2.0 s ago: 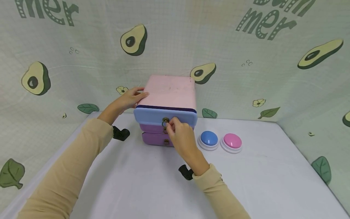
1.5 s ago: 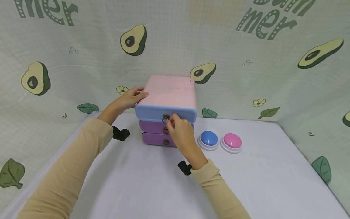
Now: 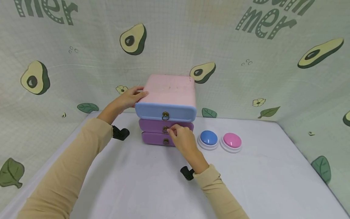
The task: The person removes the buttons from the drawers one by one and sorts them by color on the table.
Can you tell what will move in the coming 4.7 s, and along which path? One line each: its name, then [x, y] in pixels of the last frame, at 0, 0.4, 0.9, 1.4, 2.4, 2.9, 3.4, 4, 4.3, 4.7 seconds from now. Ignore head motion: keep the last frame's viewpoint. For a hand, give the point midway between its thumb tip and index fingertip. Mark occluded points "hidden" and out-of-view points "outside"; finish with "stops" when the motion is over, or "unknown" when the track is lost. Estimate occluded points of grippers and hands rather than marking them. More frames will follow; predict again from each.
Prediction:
right hand: [169, 131] [168, 134] [168, 134] [169, 137] [170, 138] [170, 144] [167, 144] stops

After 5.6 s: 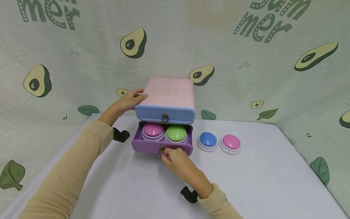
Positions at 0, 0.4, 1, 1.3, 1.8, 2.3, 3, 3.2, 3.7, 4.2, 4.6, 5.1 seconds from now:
green button with white base: [176, 134] [176, 134] [176, 134] [176, 134] [176, 134] [175, 140] [176, 138] [178, 136] [198, 137] [229, 134] [250, 136] [257, 142]
right hand: [164, 161] [163, 168] [164, 169] [165, 165] [175, 140] [172, 143] [173, 140] [175, 138] [199, 140] [231, 136] [253, 136] [261, 142]

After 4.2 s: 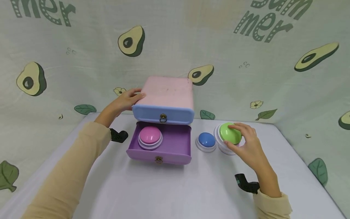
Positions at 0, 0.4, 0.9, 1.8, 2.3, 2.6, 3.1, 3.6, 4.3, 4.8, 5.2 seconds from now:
green button with white base: [229, 136] [250, 137] [256, 143] stops
right hand: [230, 137] [252, 137] [260, 143] [258, 146] [259, 145] [254, 137] [223, 130] [174, 138] [146, 139] stops

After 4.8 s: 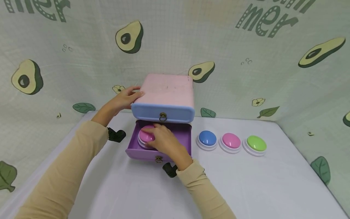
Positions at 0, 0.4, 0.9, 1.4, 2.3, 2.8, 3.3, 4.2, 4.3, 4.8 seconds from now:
pink button with white base: [149, 136] [150, 137] [154, 137] [161, 137] [195, 133] [216, 142] [227, 150] [235, 163] stops
right hand: [143, 138] [143, 139] [147, 139] [155, 136] [193, 134] [214, 143] [225, 149] [234, 162] stops

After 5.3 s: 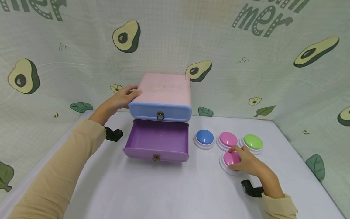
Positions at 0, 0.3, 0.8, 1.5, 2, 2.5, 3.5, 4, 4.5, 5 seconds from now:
purple drawer: [157, 145] [157, 145] [157, 145] [157, 145] [157, 145] [157, 145] [159, 140] [159, 135] [160, 131] [161, 128]
right hand: [231, 163] [231, 162] [228, 151] [185, 169] [163, 166] [159, 165] [162, 157] [162, 148] [163, 141] [163, 138]

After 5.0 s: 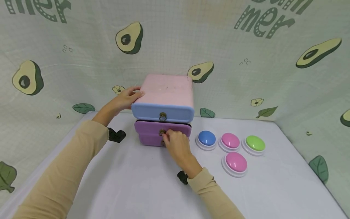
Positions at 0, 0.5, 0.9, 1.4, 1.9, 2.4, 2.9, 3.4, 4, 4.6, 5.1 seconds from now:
purple drawer: [161, 141] [161, 141] [161, 141] [161, 141] [161, 141] [164, 140] [164, 140] [164, 140] [164, 141] [164, 145] [163, 150]
right hand: [166, 138] [167, 136] [167, 135] [166, 137] [165, 148] [167, 147] [167, 147] [167, 147] [167, 149] [167, 155] [166, 162]

